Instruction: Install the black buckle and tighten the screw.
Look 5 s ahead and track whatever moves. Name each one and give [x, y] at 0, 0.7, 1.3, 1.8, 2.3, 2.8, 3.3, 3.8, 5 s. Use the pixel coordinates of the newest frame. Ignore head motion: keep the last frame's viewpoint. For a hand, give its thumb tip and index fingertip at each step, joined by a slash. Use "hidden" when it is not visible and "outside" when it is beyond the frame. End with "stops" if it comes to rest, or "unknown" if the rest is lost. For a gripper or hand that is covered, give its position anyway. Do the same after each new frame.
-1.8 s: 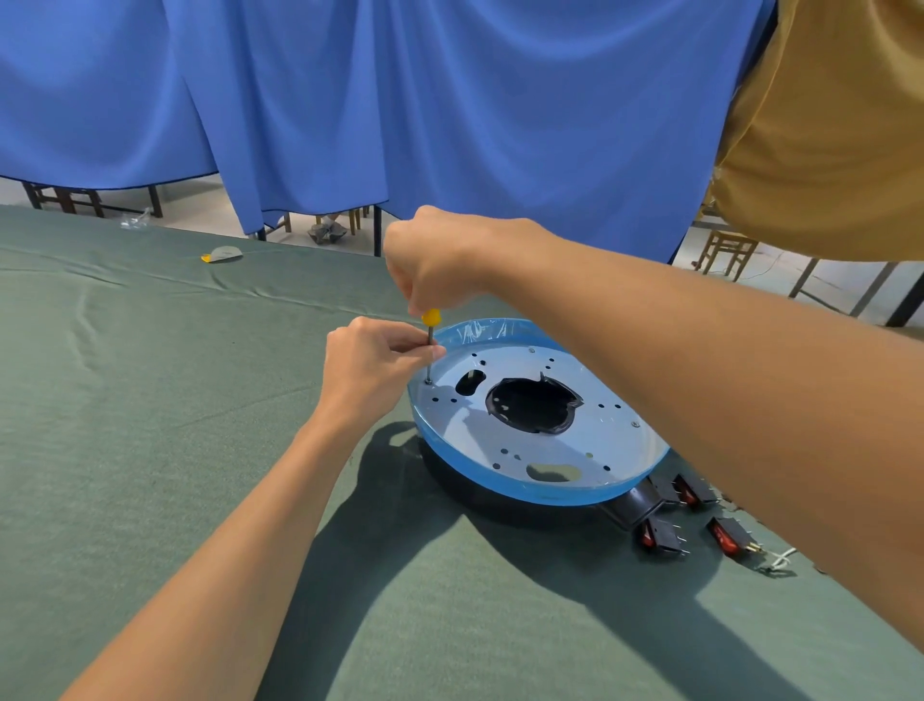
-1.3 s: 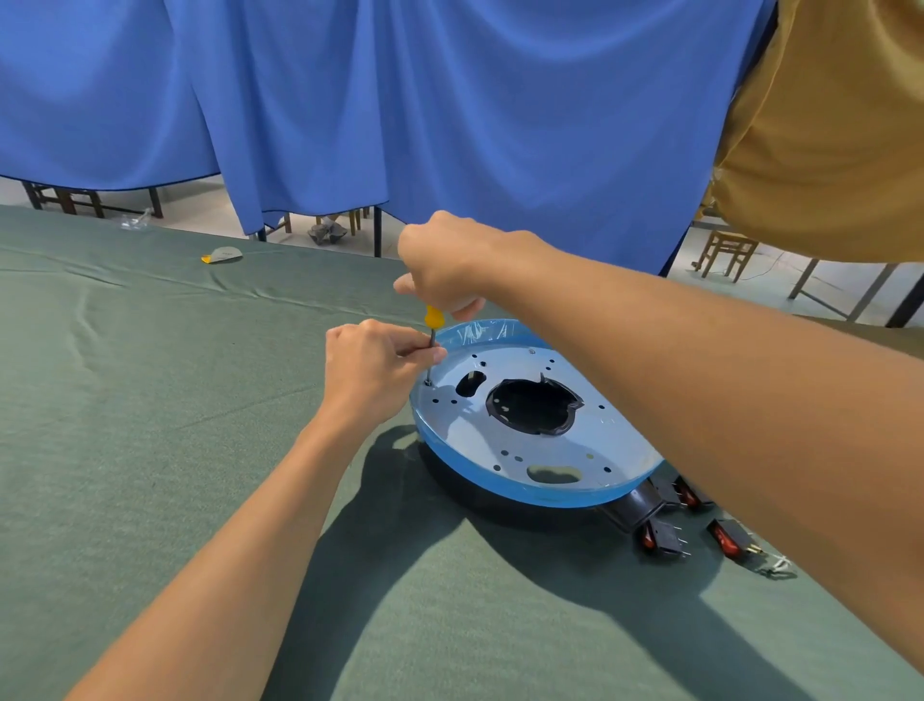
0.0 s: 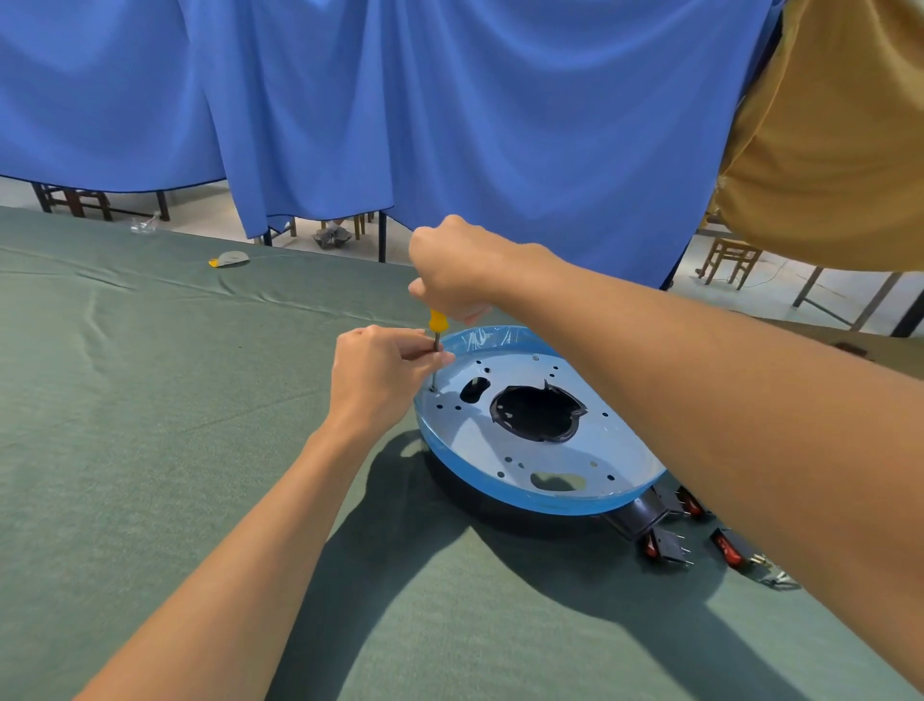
yellow-handled screwdriver: [439, 322] [439, 327] [442, 329] [448, 322] [440, 343] [442, 327] stops
right hand: [428, 276]/[441, 279] [428, 308]/[432, 303] [426, 329]/[430, 318] [433, 320]/[450, 315] [436, 328]/[450, 315] [445, 329]/[444, 318] [418, 323]/[437, 325] [440, 312]/[443, 289] [447, 325]/[450, 310]

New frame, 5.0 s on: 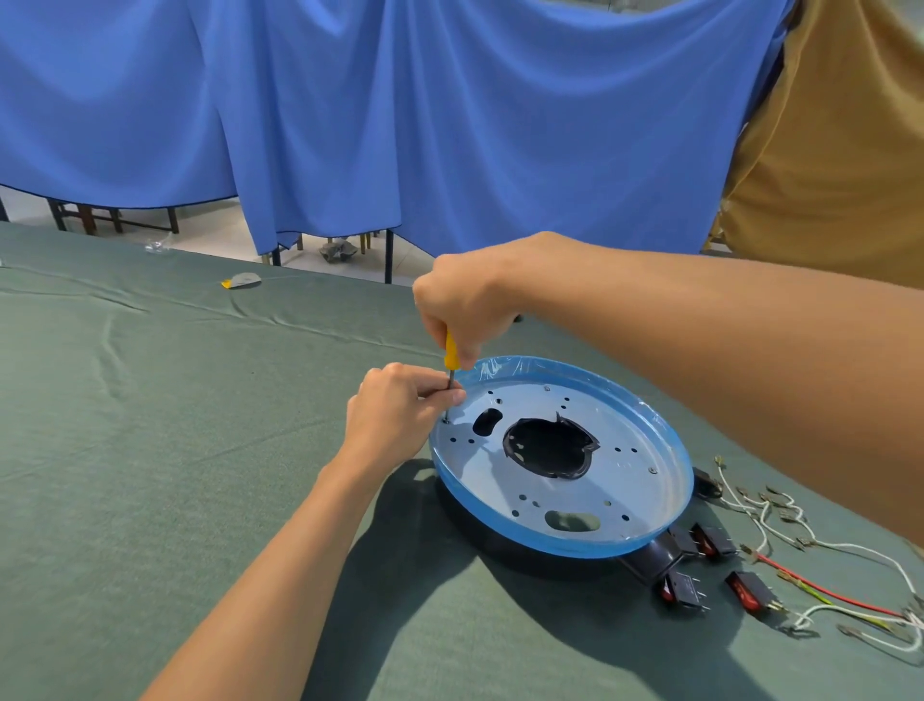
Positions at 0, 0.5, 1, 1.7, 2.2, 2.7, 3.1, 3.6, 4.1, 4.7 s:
right hand: [462, 360]/[466, 346] [438, 364]/[454, 348] [429, 343]/[450, 345] [445, 353]/[454, 345] [446, 351]/[448, 346] [441, 345]/[452, 334] [444, 360]/[463, 345] [438, 352]/[447, 339] [443, 332]/[464, 325] [432, 314]/[455, 316]

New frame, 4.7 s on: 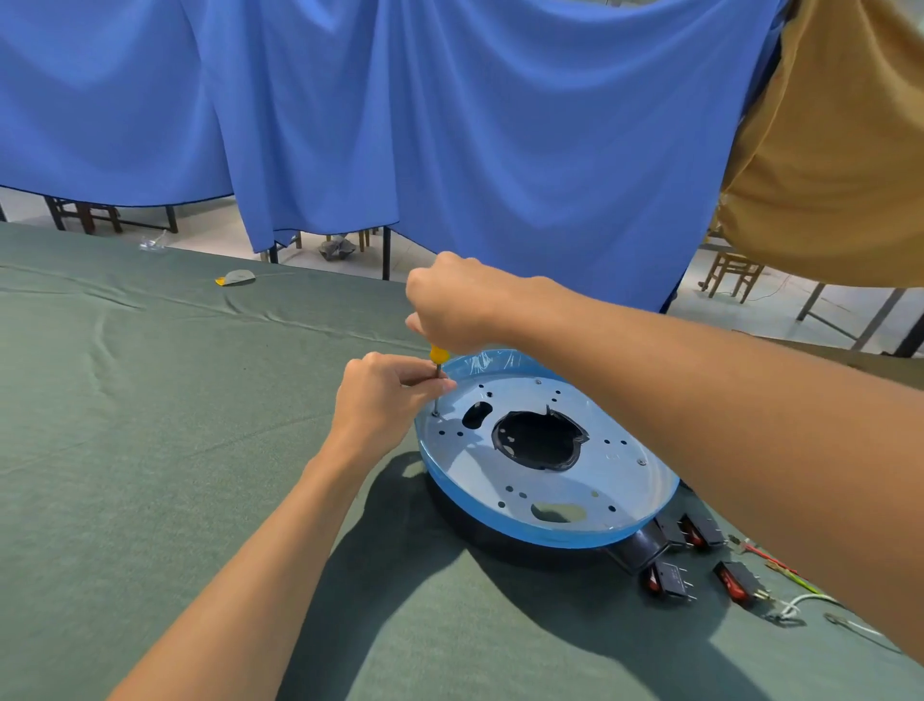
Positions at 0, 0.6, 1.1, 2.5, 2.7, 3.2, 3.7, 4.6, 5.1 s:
yellow-handled screwdriver: [439, 354] [439, 353] [442, 353] [442, 349] [440, 348] [432, 352] [448, 344] [457, 352] [459, 354]
left hand: [449, 381]/[447, 381] [442, 384]/[452, 379] [446, 381]/[450, 378] [445, 378]/[443, 369] [443, 376]/[446, 370] [417, 374]/[407, 422] [417, 374]/[394, 427] [416, 369]/[402, 421] [424, 373]/[399, 426]
right hand: [418, 308]/[440, 309] [426, 333]/[433, 328] [429, 322]/[452, 313] [414, 330]/[445, 323] [436, 321]/[437, 322] [433, 364]/[436, 328] [436, 341]/[463, 336] [442, 352]/[468, 352] [444, 348]/[466, 346]

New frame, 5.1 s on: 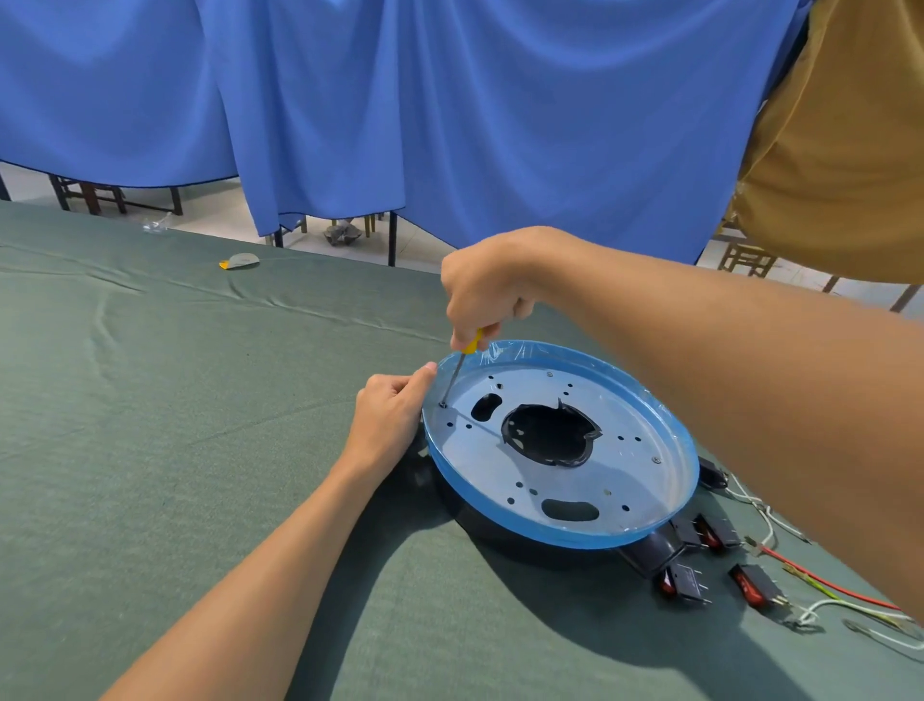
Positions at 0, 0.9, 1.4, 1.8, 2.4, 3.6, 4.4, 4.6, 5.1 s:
yellow-handled screwdriver: [471, 345] [458, 346] [480, 341] [480, 316] [462, 322] [461, 326] [456, 325] stops
round blue appliance housing with black base: [557, 441] [563, 445] [565, 471] [564, 461] [559, 458] stops
left hand: [434, 364]/[408, 418] [450, 429]/[449, 418] [458, 399]/[468, 408] [461, 372]/[477, 388] [456, 375]/[461, 386] stops
right hand: [455, 339]/[478, 337] [431, 327]/[461, 324] [457, 320]/[482, 323] [478, 320]/[476, 318] [448, 304]/[461, 311] [429, 289]/[466, 283] [448, 296]/[451, 290] [452, 285]/[466, 287] [445, 289]/[442, 280]

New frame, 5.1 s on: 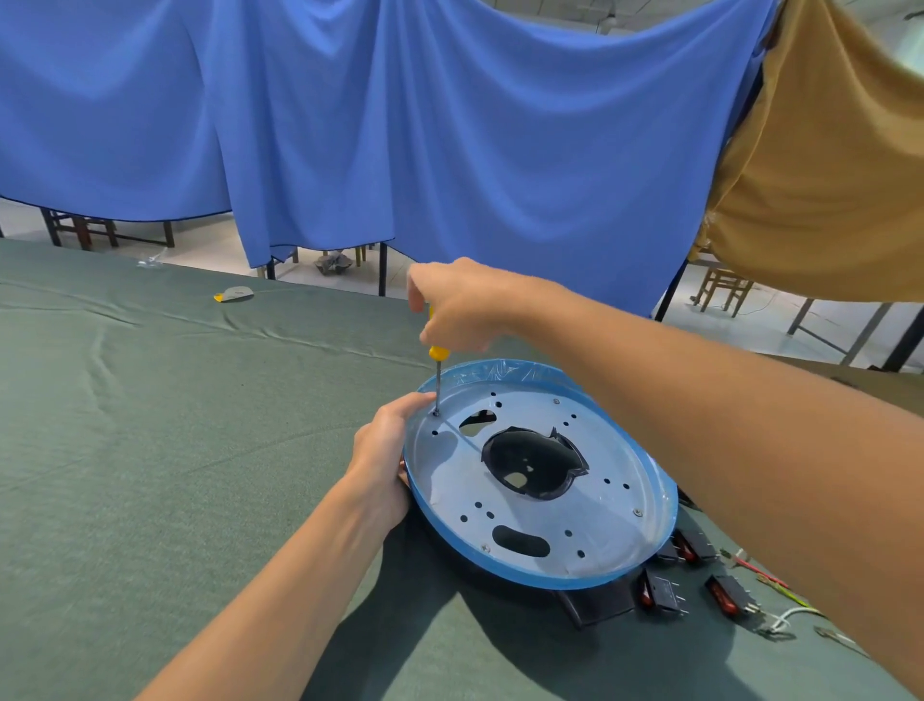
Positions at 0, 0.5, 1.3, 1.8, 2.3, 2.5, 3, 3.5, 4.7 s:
yellow-handled screwdriver: [439, 353] [438, 355] [442, 356] [444, 354] [443, 348] [446, 362] [450, 369] [440, 366] [455, 361]
left hand: [443, 398]/[444, 409] [443, 400]/[444, 412] [443, 401]/[445, 413] [441, 401]/[444, 413] [435, 374]/[454, 410] [428, 387]/[443, 431] [452, 408]/[447, 400] [451, 402]/[445, 400] [457, 400]/[453, 401]
right hand: [430, 320]/[428, 311] [424, 323]/[435, 309] [438, 311]/[448, 315] [442, 322]/[446, 327] [449, 318]/[436, 317] [451, 337]/[444, 333] [461, 329]/[460, 337] [446, 374]/[449, 364] [434, 374]/[452, 372]

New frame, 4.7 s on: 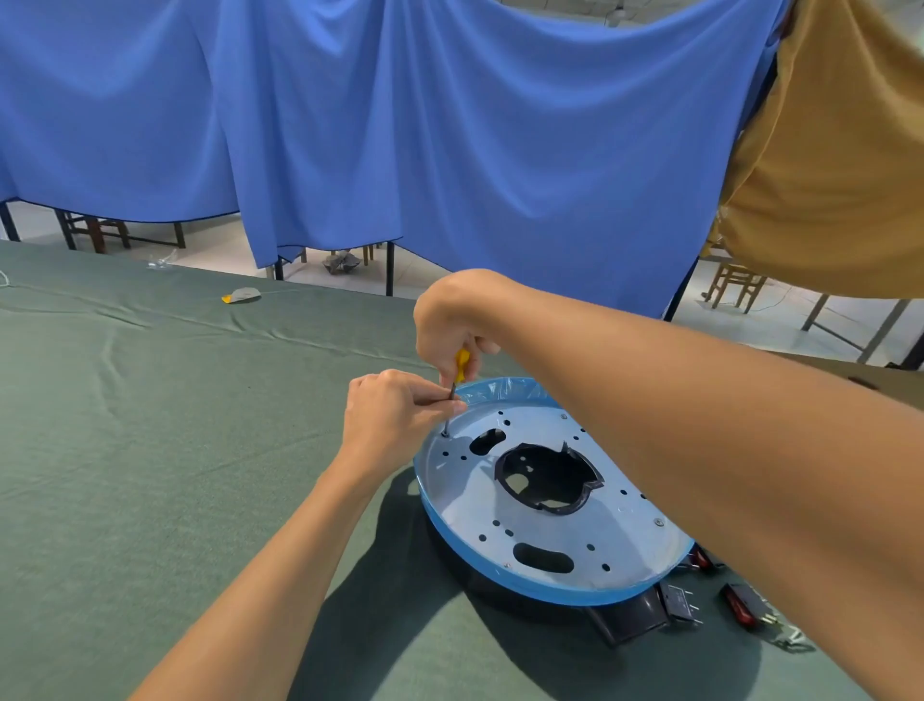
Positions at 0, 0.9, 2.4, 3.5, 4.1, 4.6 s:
right hand: [440, 376]/[458, 374] [454, 371]/[479, 372] [436, 342]/[456, 343] [432, 348]/[438, 343] [420, 351]/[453, 344] [438, 338]/[447, 337]

